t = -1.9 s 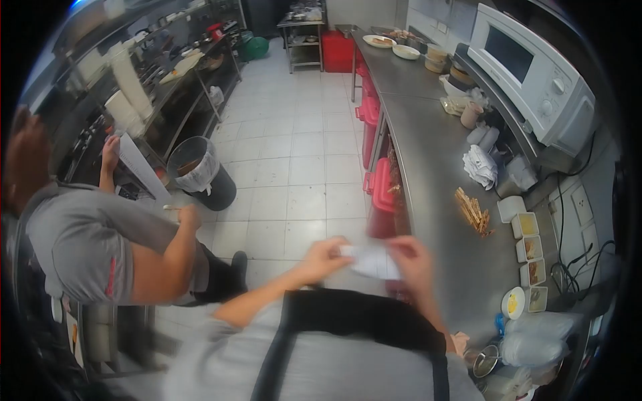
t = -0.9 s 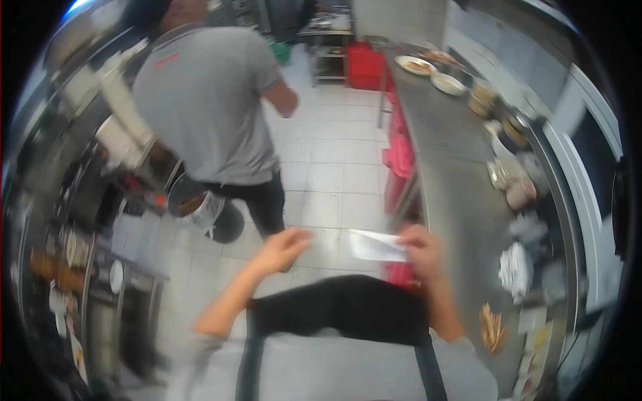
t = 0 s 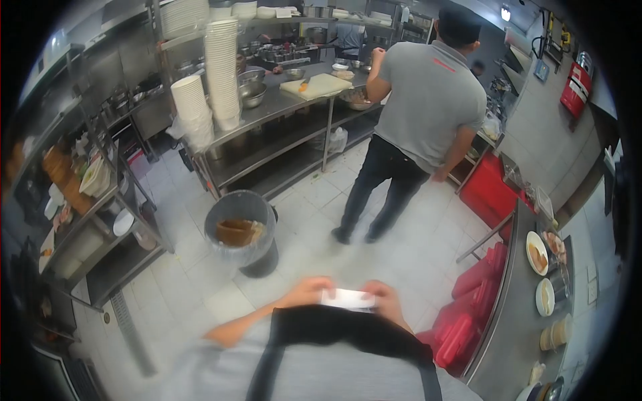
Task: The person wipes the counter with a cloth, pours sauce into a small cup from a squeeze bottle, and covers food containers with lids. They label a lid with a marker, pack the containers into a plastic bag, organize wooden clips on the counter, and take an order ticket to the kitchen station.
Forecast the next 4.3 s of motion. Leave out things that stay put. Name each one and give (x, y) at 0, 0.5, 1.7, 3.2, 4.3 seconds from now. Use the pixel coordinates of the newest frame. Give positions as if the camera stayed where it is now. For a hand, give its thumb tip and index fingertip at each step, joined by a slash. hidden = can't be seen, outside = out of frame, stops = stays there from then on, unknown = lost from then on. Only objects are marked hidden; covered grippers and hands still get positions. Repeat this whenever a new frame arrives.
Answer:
white paper order ticket: (348, 299) (392, 179) (345, 36) (340, 26) hidden
left hand: (327, 295)/(333, 295) (383, 185)/(383, 176) (312, 101)/(310, 102) (320, 95)/(320, 95) (383, 113)/(367, 111)
right hand: (365, 297)/(366, 297) (398, 180)/(397, 172) (350, 39)/(351, 35) (345, 28)/(344, 26) (382, 150)/(384, 157)

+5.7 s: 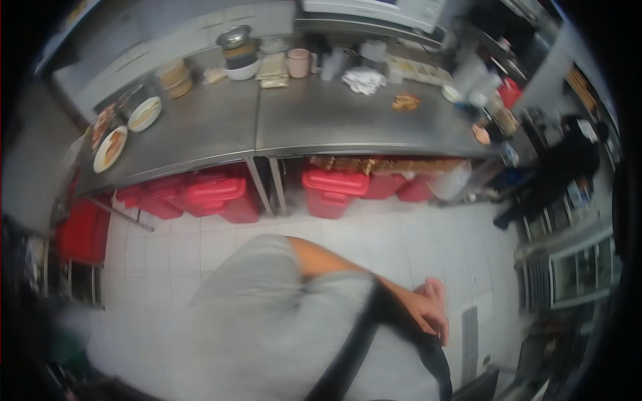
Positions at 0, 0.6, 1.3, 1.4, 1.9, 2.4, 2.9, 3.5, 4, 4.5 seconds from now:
left hand: (430, 340)/(443, 345) (487, 228)/(496, 225) (394, 130)/(402, 125) (373, 122)/(380, 116) (246, 152)/(250, 141) (108, 238)/(107, 222) (64, 219)/(64, 210) (39, 221)/(42, 214) (35, 207)/(40, 202) (29, 230)/(30, 231)
right hand: (432, 285)/(429, 281) (449, 189)/(444, 188) (356, 127)/(351, 127) (336, 128)/(331, 130) (221, 184)/(219, 189) (108, 260)/(111, 263) (63, 238)/(65, 241) (44, 233)/(45, 235) (42, 215)/(42, 217) (68, 212)/(70, 214)

